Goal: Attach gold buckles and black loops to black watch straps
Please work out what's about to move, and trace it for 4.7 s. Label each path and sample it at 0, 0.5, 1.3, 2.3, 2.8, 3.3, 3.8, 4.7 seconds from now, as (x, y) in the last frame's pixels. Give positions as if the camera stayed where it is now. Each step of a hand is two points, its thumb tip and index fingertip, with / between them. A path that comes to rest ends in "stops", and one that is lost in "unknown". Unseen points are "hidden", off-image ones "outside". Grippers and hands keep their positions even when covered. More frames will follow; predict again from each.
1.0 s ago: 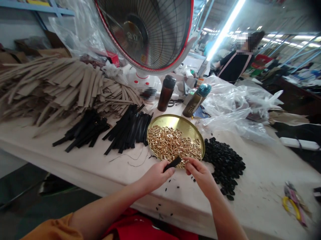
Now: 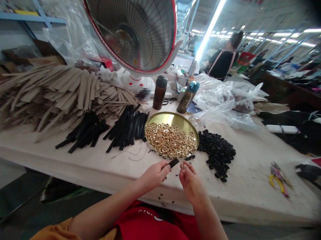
black watch strap: (172, 164) (177, 172) (180, 179) (179, 171) (183, 169) (175, 182) (176, 178) (183, 179)
gold buckle: (182, 163) (177, 173) (178, 180) hidden hidden hidden hidden (178, 178)
small black loop: hidden hidden hidden (214, 163) (196, 169) (186, 182) (183, 179) hidden
left hand: (171, 167)/(172, 173) (175, 176)/(174, 180) (178, 184)/(175, 187) (181, 172)/(180, 175) (187, 173)/(187, 176) (178, 184)/(179, 189) (178, 180)/(178, 186) (176, 180)/(175, 177)
right hand: (184, 166)/(185, 163) (180, 173)/(180, 180) (183, 177)/(180, 182) (215, 166)/(214, 165) (198, 170)/(196, 173) (190, 178)/(189, 180) (187, 175)/(185, 176) (191, 174)/(182, 177)

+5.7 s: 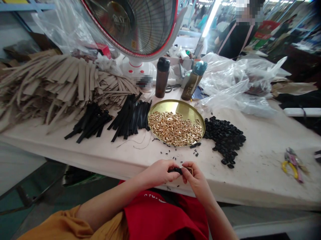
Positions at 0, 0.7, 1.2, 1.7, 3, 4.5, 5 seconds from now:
black watch strap: (176, 170) (180, 172) (177, 181) (182, 160) (174, 158) stops
black watch strap: hidden hidden hidden hidden (164, 166) (180, 172) (169, 181)
gold buckle: (191, 171) (194, 173) hidden hidden (190, 158) stops
small black loop: hidden hidden hidden hidden (217, 148) (191, 168) (187, 171)
left hand: (178, 176)/(180, 175) (179, 174)/(181, 174) (182, 182)/(182, 187) (182, 156)/(178, 151) (173, 166)/(177, 154) (182, 172)/(185, 179) (180, 176)/(183, 182)
right hand: (182, 168)/(184, 166) (184, 169)/(184, 171) (187, 173)/(183, 173) (188, 153)/(188, 152) (220, 149)/(218, 148) (193, 165)/(190, 165) (189, 167)/(183, 165)

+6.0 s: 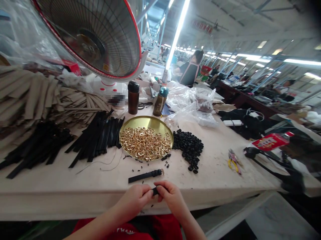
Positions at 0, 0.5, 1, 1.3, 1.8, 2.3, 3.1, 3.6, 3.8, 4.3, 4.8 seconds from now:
black watch strap: (153, 191) (153, 186) (151, 178) (145, 161) (145, 162) (140, 163) (144, 176) (149, 176) (149, 178) (149, 184) (146, 174)
gold buckle: hidden hidden hidden hidden hidden (146, 166) (153, 169) (149, 178) (148, 179) hidden hidden
left hand: (152, 192)/(148, 203) (153, 187)/(152, 196) (151, 184)/(153, 171) (144, 162)/(144, 167) (143, 165)/(144, 169) (143, 167)/(144, 169) (141, 177)/(143, 182) (148, 179)/(146, 183) (149, 181)/(146, 184) (151, 190)/(146, 193) (150, 177)/(150, 180)
right hand: (158, 189)/(154, 186) (157, 184)/(155, 184) (155, 178)/(151, 179) (164, 151)/(164, 151) (165, 147)/(162, 149) (145, 169)/(145, 169) (154, 171)/(154, 166) (153, 174)/(153, 176) (154, 175)/(153, 178) (152, 183)/(151, 181) (179, 169)/(178, 168)

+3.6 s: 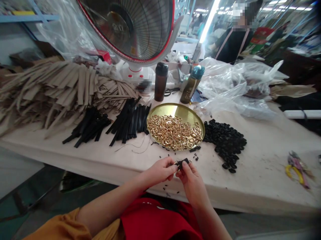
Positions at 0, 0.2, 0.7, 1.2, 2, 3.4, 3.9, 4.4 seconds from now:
black watch strap: (178, 165) (178, 166) (179, 173) (175, 162) (186, 158) (181, 172) (177, 179) (177, 186)
gold buckle: (178, 166) (177, 167) hidden hidden hidden (181, 172) (189, 178) (194, 188)
left hand: (178, 168)/(175, 171) (178, 170)/(175, 172) (181, 179)/(176, 180) (180, 166)/(178, 168) (190, 161)/(191, 163) (179, 173)/(178, 169) (180, 182)/(179, 180) (179, 194)/(181, 189)
right hand: (183, 163)/(182, 166) (184, 165)/(182, 168) (183, 173)/(180, 170) (213, 163)/(210, 161) (196, 158)/(195, 157) (189, 169)/(184, 170) (188, 178)/(185, 179) (182, 183)/(184, 184)

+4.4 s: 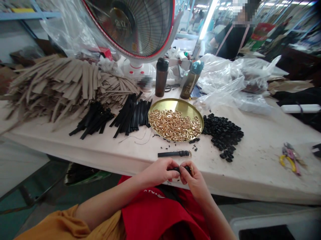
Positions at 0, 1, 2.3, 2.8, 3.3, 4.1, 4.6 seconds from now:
black watch strap: (177, 169) (177, 168) (178, 174) (180, 151) (173, 157) (174, 153) (174, 153)
black watch strap: hidden hidden hidden hidden hidden (172, 154) (164, 156)
gold buckle: (192, 171) (190, 168) (191, 180) (190, 164) (190, 154) stops
left hand: (178, 175)/(180, 172) (177, 169)/(178, 169) (178, 181)/(178, 188) (181, 153)/(176, 154) (146, 120)/(144, 120) (162, 150)/(158, 149) (175, 146)/(178, 146)
right hand: (181, 166)/(182, 168) (182, 165)/(183, 168) (183, 172)/(177, 167) (188, 148)/(185, 147) (190, 152)/(191, 150) (189, 161)/(187, 163) (206, 151)/(204, 152)

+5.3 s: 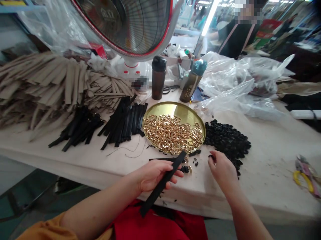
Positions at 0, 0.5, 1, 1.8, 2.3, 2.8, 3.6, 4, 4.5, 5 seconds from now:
black watch strap: (163, 183) (171, 178) (167, 184) (169, 192) (175, 203) (176, 195) (167, 160) (162, 162) (163, 178) (164, 175)
gold buckle: hidden hidden hidden hidden hidden hidden (195, 135) (176, 163) (173, 178) (171, 178)
small black loop: (211, 157) (197, 174) (186, 180) (179, 190) (181, 202) hidden hidden hidden hidden hidden
left hand: (174, 169)/(181, 169) (174, 176)/(175, 184) (166, 185)/(166, 190) (167, 195)/(165, 200) (172, 206)/(168, 210) (172, 202)/(179, 187) (167, 162)/(165, 167) (172, 164)/(171, 162) (169, 184)/(169, 182) (168, 182)/(171, 180)
right hand: (211, 158)/(210, 153) (196, 178)/(197, 173) (187, 180)/(189, 178) (180, 191)/(181, 184) (183, 203)/(181, 196) (183, 193)/(181, 191) (194, 135)/(196, 137) (180, 162)/(180, 165) (171, 179)/(171, 175) (171, 183)/(171, 180)

